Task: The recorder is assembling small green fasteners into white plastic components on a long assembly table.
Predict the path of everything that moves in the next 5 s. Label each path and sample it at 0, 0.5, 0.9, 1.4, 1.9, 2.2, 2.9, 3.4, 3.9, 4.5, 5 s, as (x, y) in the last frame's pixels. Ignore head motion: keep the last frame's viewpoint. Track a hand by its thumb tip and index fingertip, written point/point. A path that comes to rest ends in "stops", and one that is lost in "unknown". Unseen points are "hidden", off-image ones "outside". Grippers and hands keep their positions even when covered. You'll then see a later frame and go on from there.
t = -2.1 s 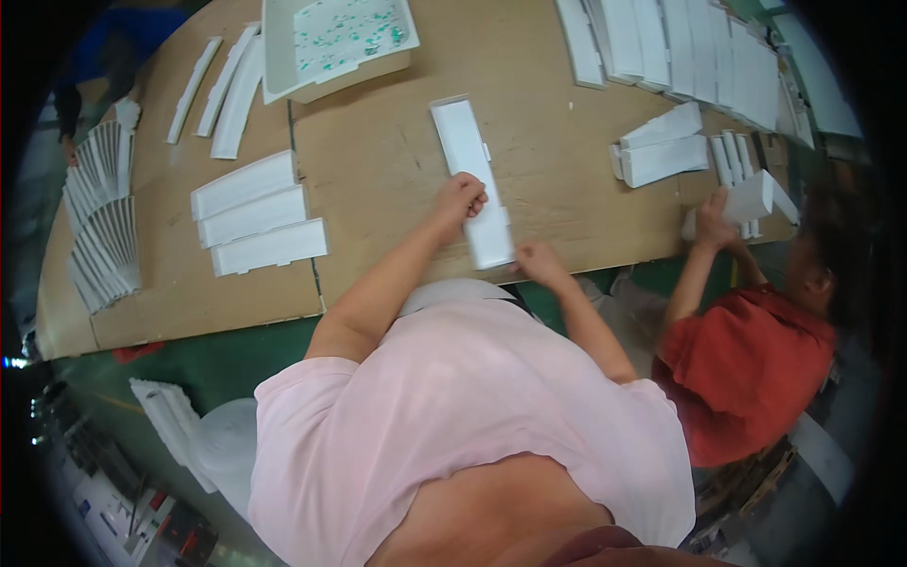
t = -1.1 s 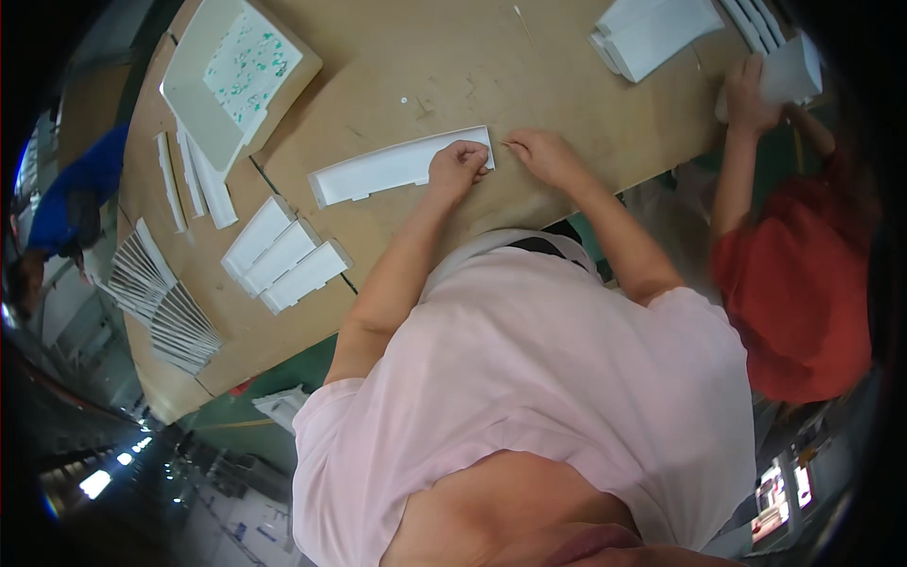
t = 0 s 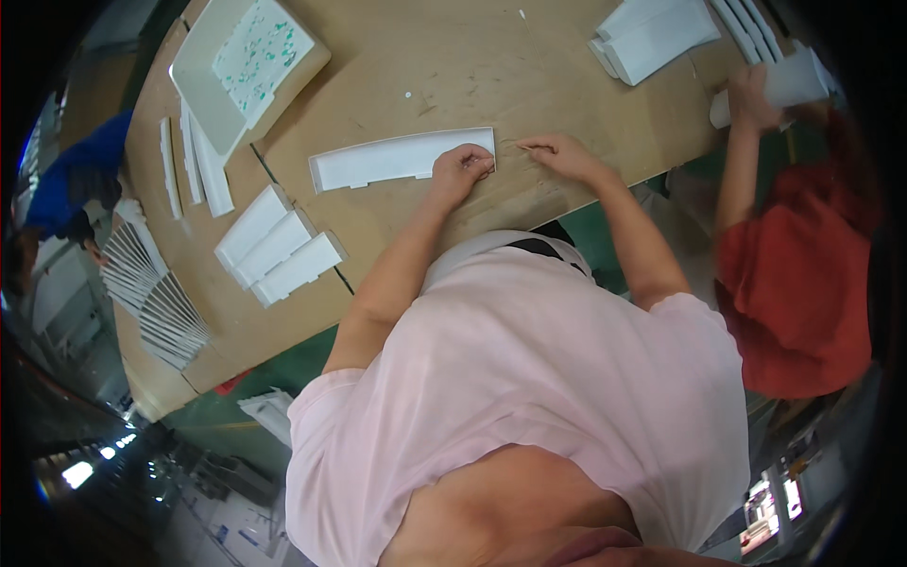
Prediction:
long white plastic panel: (402, 156) (379, 178) (335, 192) (249, 274) (295, 304) (291, 308) (265, 269) (247, 275) stops
long white plastic panel: outside outside outside outside outside outside outside outside outside (394, 159) (398, 160)
thin wooden cotton swab: (522, 147) hidden hidden hidden hidden hidden hidden hidden hidden hidden (486, 136)
handful of small green and white fasteners: (473, 160) (422, 185) (375, 262) (342, 284) hidden hidden hidden hidden (349, 210) hidden hidden
left hand: (489, 162)/(488, 163) (418, 166)/(419, 170) (364, 252)/(367, 253) (329, 280)/(329, 279) (337, 292)/(336, 287) (339, 282)/(332, 285) (300, 260)/(289, 262) (281, 286)/(282, 282) (347, 205)/(346, 203) (443, 136)/(450, 135) (473, 137)/(474, 138)
right hand: (531, 154)/(521, 146) (507, 135)/(515, 135) (458, 138)/(465, 139) (297, 209)/(308, 205) (347, 261)/(357, 252) (331, 266)/(339, 245) (317, 225)/(322, 232) (379, 84)/(384, 81) (517, 65)/(516, 63) (497, 147)/(498, 140) (498, 140)/(494, 134)

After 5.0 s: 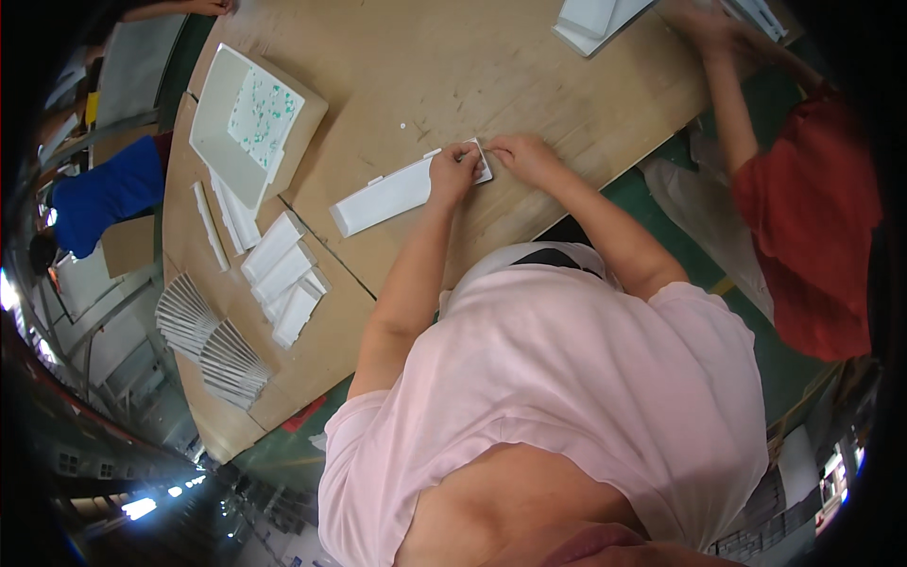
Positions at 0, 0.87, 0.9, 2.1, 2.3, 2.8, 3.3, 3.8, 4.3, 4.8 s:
long white plastic panel: (410, 189) (408, 197) (411, 197) (404, 197) (400, 199) (447, 127) (436, 151) stops
thin wooden cotton swab: (486, 149) (475, 147) (477, 147) (386, 165) (373, 169) (489, 108) (556, 136) (546, 146) (547, 142) (555, 140)
handful of small green and white fasteners: hidden hidden hidden (430, 228) (432, 229) (461, 198) (488, 170) (513, 145) (520, 137) (522, 137)
left hand: (475, 153)/(477, 153) (474, 150)/(474, 148) (474, 150)/(474, 149) (427, 216)/(427, 214) (431, 219)/(426, 215) (429, 183)/(436, 174) (473, 149)/(483, 144) (531, 141)/(531, 142) (533, 133)/(532, 134) (532, 135)/(534, 133)
right hand: (498, 150)/(493, 145) (490, 146)/(486, 146) (489, 147)/(485, 147) (388, 99)/(387, 87) (388, 190)/(387, 184) (487, 116)/(501, 126) (556, 134)/(560, 132) (556, 146)/(556, 144) (556, 142)/(553, 138) (561, 141)/(559, 137)

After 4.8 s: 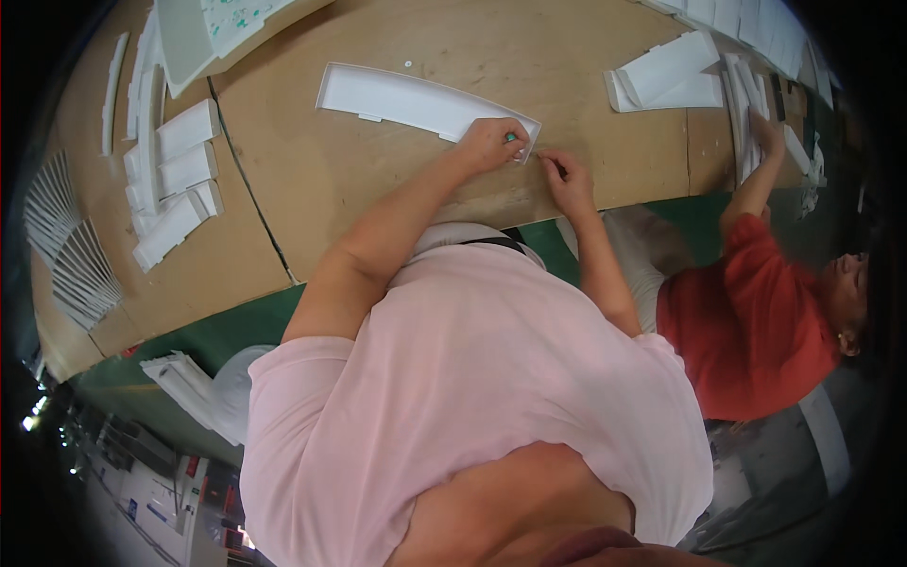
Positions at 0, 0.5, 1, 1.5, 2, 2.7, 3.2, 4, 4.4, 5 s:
long white plastic panel: (428, 106) (422, 104) (420, 104) (429, 105) (443, 113) (323, 209) (197, 257) stops
long white plastic panel: outside outside outside outside outside outside outside hidden hidden (421, 126)
thin wooden cotton swab: (539, 156) (548, 140) (541, 159) (533, 159) (546, 156) hidden hidden hidden hidden hidden
handful of small green and white fasteners: (510, 137) hidden hidden hidden hidden (342, 269) (332, 310) (373, 222) (403, 166) hidden
left hand: (521, 141)/(522, 140) (531, 136)/(533, 132) (525, 145)/(527, 142) (523, 151)/(521, 148) (524, 151)/(524, 149) (334, 254)/(335, 255) (325, 308)/(324, 305) (453, 113)/(455, 118) (402, 146)/(409, 150) (416, 134)/(425, 140)
right hand: (545, 161)/(543, 155) (554, 145)/(553, 140) (546, 164)/(544, 158) (538, 164)/(533, 158) (553, 157)/(548, 153) (453, 148)/(459, 139) (267, 214)/(270, 208) outside outside (449, 153)/(449, 108)

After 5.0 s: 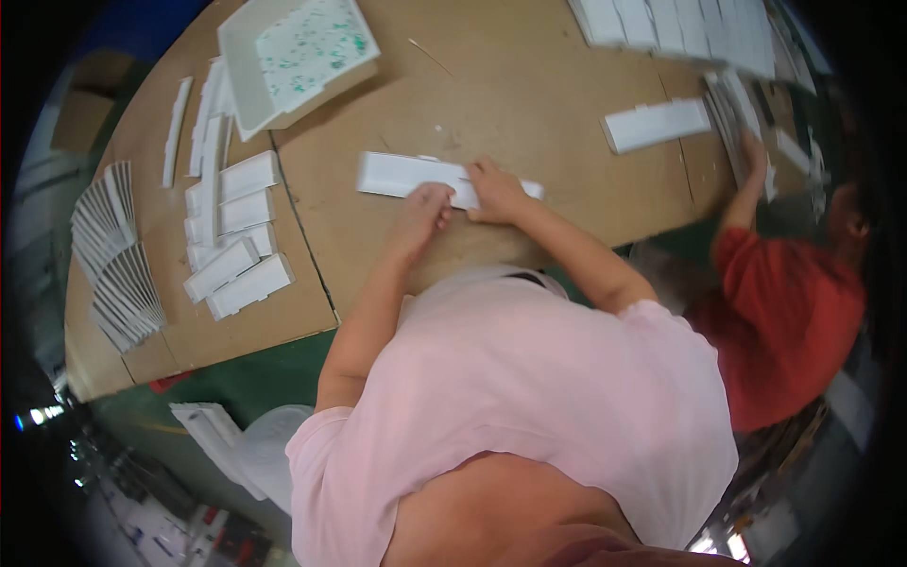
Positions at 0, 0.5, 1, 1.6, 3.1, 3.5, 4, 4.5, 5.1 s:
long white plastic panel: (446, 181) (436, 184) (423, 191) (435, 183) (430, 174) (430, 173) (429, 176) stops
thin wooden cotton swab: hidden (528, 182) hidden hidden hidden (517, 164) (505, 188) (512, 187) (519, 185)
left hand: (443, 189)/(451, 195) (502, 177)/(500, 177) (505, 190)/(498, 188) (517, 189)/(513, 189) (415, 141)/(418, 143) (482, 177)/(481, 178) (493, 184)/(492, 185) (494, 191)/(487, 193) (508, 187)/(503, 189)
right hand: (473, 209)/(471, 170) (536, 186)/(534, 184) (526, 191)/(519, 187) (545, 179)/(546, 176) (467, 204)/(465, 202) (511, 168)/(520, 164) (513, 191)/(511, 189) (509, 192)/(501, 191) (526, 188)/(521, 185)

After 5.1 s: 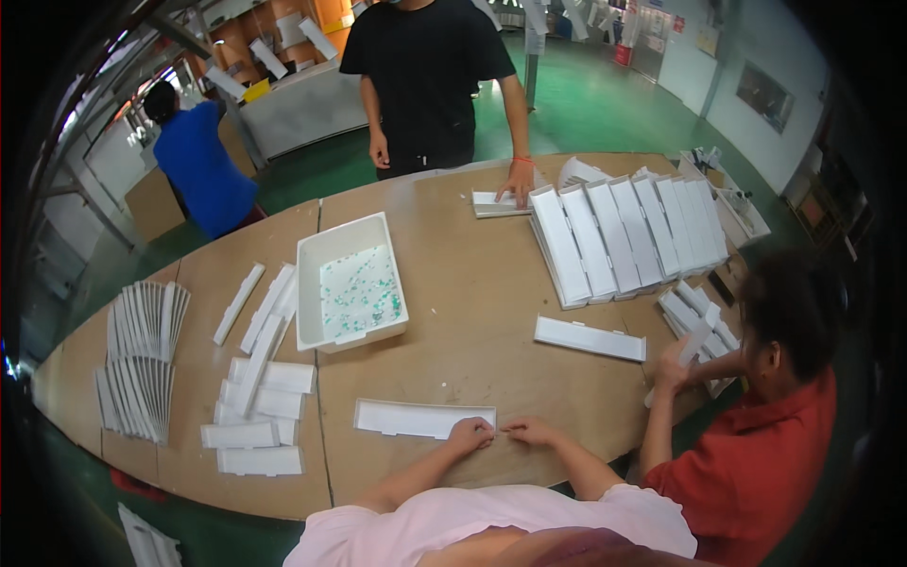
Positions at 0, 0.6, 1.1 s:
long white plastic panel: (424, 421) (429, 418) (359, 438)
thin wooden cotton swab: (502, 431) (481, 442) (460, 453)
left hand: (492, 432)/(488, 434) (450, 441)/(451, 447) (358, 474)/(362, 468)
right hand: (507, 433)/(504, 431) (502, 420)/(507, 423) (428, 437)/(434, 437)

